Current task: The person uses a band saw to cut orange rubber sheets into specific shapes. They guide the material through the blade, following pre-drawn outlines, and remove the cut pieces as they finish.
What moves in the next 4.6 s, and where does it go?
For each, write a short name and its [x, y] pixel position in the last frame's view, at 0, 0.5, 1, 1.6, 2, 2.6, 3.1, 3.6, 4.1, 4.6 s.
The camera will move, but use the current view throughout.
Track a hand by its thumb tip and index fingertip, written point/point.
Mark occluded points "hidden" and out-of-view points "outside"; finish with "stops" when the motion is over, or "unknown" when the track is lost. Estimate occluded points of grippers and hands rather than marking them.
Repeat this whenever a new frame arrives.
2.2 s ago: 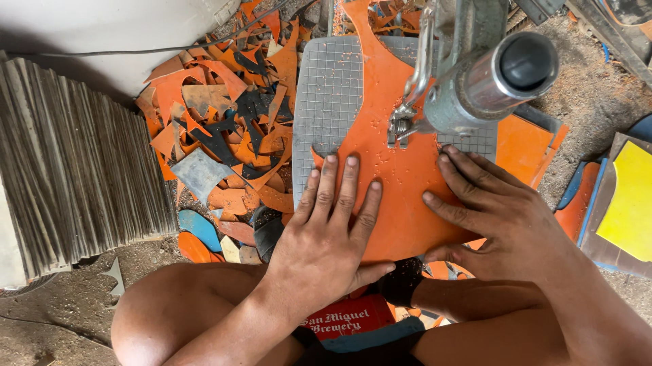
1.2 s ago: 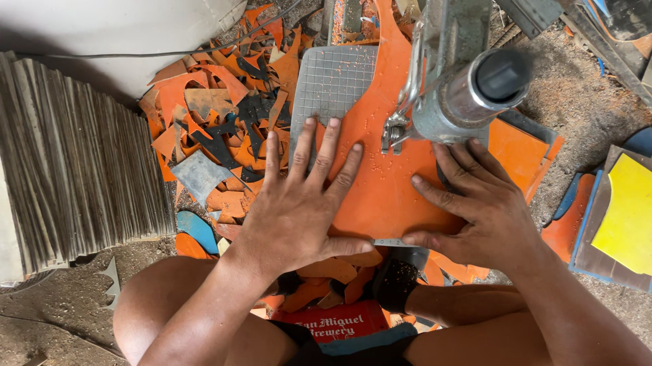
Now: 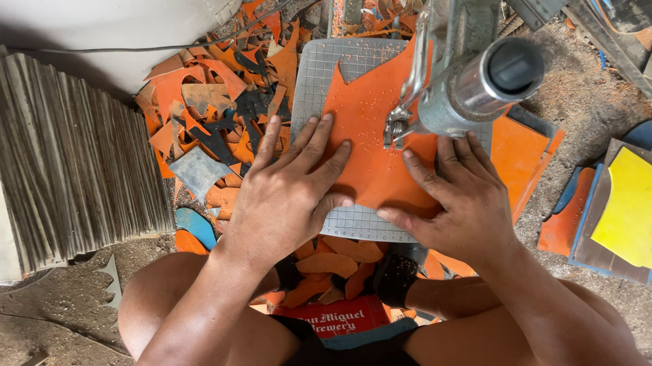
large orange rubber sheet: [379, 142] [377, 128] [375, 113] [376, 97] [377, 89] [379, 93] [381, 84] [392, 75] [411, 92] [421, 94]
left hand: [351, 204]/[345, 148] [348, 189]/[343, 139] [348, 174]/[345, 124] [344, 148]/[345, 99] [345, 130]/[335, 73] [378, 176]/[343, 129] [375, 163]/[346, 116] [370, 141]/[355, 96] [366, 125]/[374, 83] [357, 143]/[353, 97]
right hand: [381, 219]/[410, 155] [376, 206]/[419, 136] [373, 189]/[414, 133] [369, 168]/[409, 122] [363, 158]/[408, 112] [421, 203]/[413, 122] [417, 196]/[414, 118] [408, 196]/[416, 118] [390, 190]/[416, 119] [383, 175]/[425, 126]

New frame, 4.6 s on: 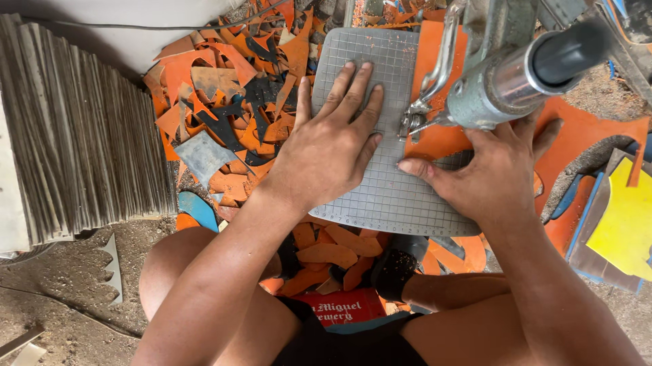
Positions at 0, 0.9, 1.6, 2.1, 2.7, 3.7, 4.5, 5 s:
large orange rubber sheet: [443, 91] [460, 143] [461, 165] [461, 157] [463, 145] [394, 47] [382, 76] [374, 97]
curved orange rubber cutout: hidden hidden hidden hidden hidden [485, 123] [451, 179] hidden
small orange rubber triangle: hidden hidden hidden hidden hidden [367, 142] [371, 189] hidden
left hand: [377, 137]/[375, 90] [405, 205]/[394, 160] [389, 180]/[383, 137] [391, 167]/[386, 127] [388, 157]/[390, 115] [362, 162]/[359, 148] [352, 179]/[345, 163] [351, 186]/[348, 144]
right hand: [399, 171]/[444, 124] [443, 174]/[469, 113] [417, 177]/[488, 127] [416, 165]/[476, 102] [425, 154]/[484, 109] [449, 133]/[452, 98] [445, 224]/[487, 168] [415, 204]/[412, 186]

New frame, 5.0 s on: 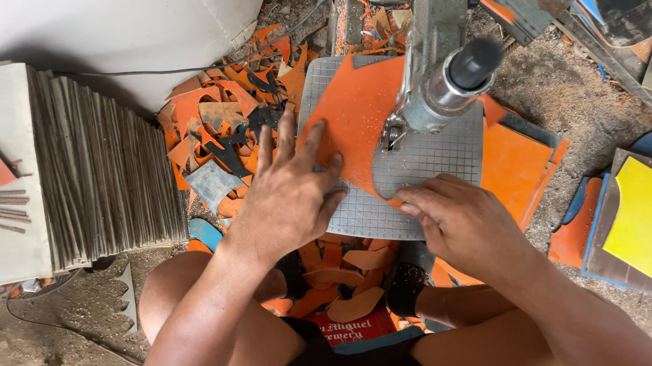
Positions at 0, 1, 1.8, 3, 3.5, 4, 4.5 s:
large orange rubber sheet: [357, 117] [357, 127] [360, 116] [366, 97] [360, 92] [337, 111] [328, 113]
left hand: [342, 199]/[337, 161] [368, 203]/[367, 178] [357, 182]/[361, 157] [358, 161]/[365, 134] [370, 160]/[365, 131] [338, 187]/[362, 153] [356, 201]/[368, 157]
right hand: [404, 213]/[400, 196] [430, 202]/[434, 193] [418, 202]/[423, 187] [420, 177]/[425, 167] [420, 165]/[427, 156] [451, 143]/[440, 126] [448, 135]/[457, 111]

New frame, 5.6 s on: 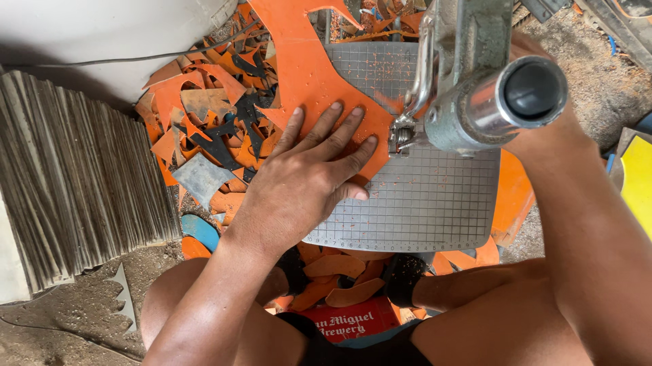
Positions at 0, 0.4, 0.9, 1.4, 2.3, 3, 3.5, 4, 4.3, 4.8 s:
large orange rubber sheet: [318, 102] [296, 147] [343, 202] [384, 224] [381, 213] [381, 206] [382, 199] [384, 190] [383, 185] [382, 177]
left hand: [365, 198]/[373, 142] [374, 215]/[363, 168] [341, 270]/[334, 196] [364, 298]/[366, 232] [361, 280]/[361, 225] [353, 270]/[358, 218] [354, 262]/[358, 211] [356, 253]/[362, 204] [358, 248]/[364, 198] [359, 238]/[364, 189]
right hand: [464, 77]/[472, 59] [470, 140]/[484, 112] [410, 250]/[406, 208] [442, 232]/[441, 197] [437, 223]/[436, 190] [429, 218]/[434, 186] [428, 213]/[435, 181] [432, 201]/[441, 174] [432, 197]/[441, 171] [427, 186]/[438, 162]

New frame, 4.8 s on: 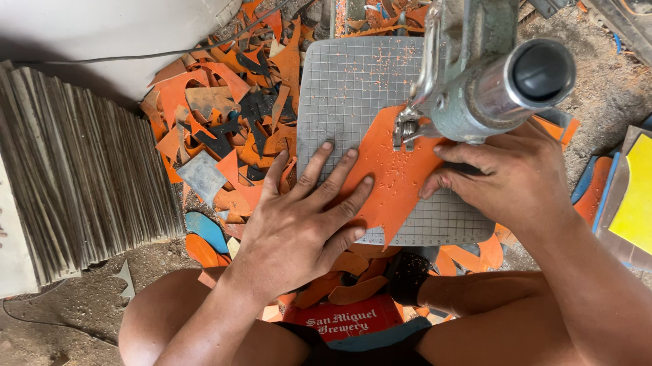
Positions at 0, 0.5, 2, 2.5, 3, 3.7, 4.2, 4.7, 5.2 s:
large orange rubber sheet: [387, 171] [388, 164] [383, 146] [379, 151] [380, 164] [380, 146] [380, 136] [380, 128] [378, 120]
left hand: [364, 231]/[369, 182] [365, 224]/[369, 174] [387, 204]/[378, 159] [395, 198]/[384, 158] [380, 309]/[348, 233] [379, 282]/[365, 232] [394, 268]/[384, 224] [400, 255]/[392, 215] [418, 245]/[407, 206]
right hand: [432, 180]/[443, 156] [425, 179]/[437, 142] [430, 130]/[453, 108] [428, 173]/[448, 141] [415, 196]/[430, 166] [419, 178]/[431, 150] [422, 162]/[434, 137] [423, 148]/[426, 132] [427, 132]/[431, 122]

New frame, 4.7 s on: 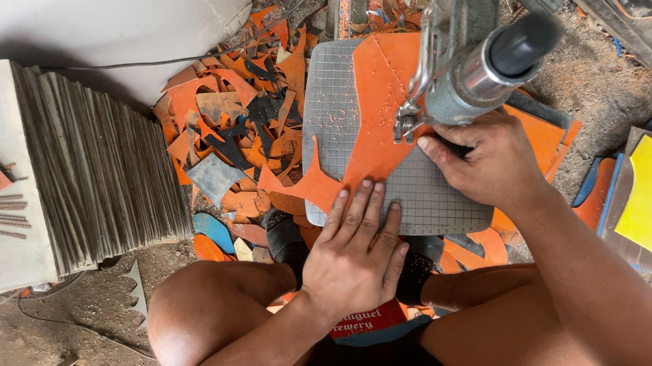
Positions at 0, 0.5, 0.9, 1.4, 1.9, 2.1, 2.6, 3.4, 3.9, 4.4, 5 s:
large orange rubber sheet: [381, 124] [380, 116] [379, 110] [377, 109] [375, 113] [375, 113] [377, 132] [376, 135] [378, 139] [380, 138] [378, 133]
left hand: [401, 243]/[393, 206] [418, 234]/[408, 197] [436, 235]/[420, 199] [467, 235]/[439, 196] [487, 236]/[456, 197] [496, 235]/[464, 197] [341, 211]/[347, 179] [348, 210]/[339, 205] [362, 216]/[350, 215] [374, 213]/[356, 212] [395, 215]/[373, 215]
right hand: [423, 143]/[426, 127] [427, 128]/[430, 118] [433, 125]/[434, 107] [434, 116]/[433, 104] [433, 107]/[434, 97] [433, 108]/[433, 95] [401, 229]/[413, 194] [426, 228]/[423, 199] [438, 214]/[433, 191] [453, 203]/[440, 183] [477, 183]/[454, 159]

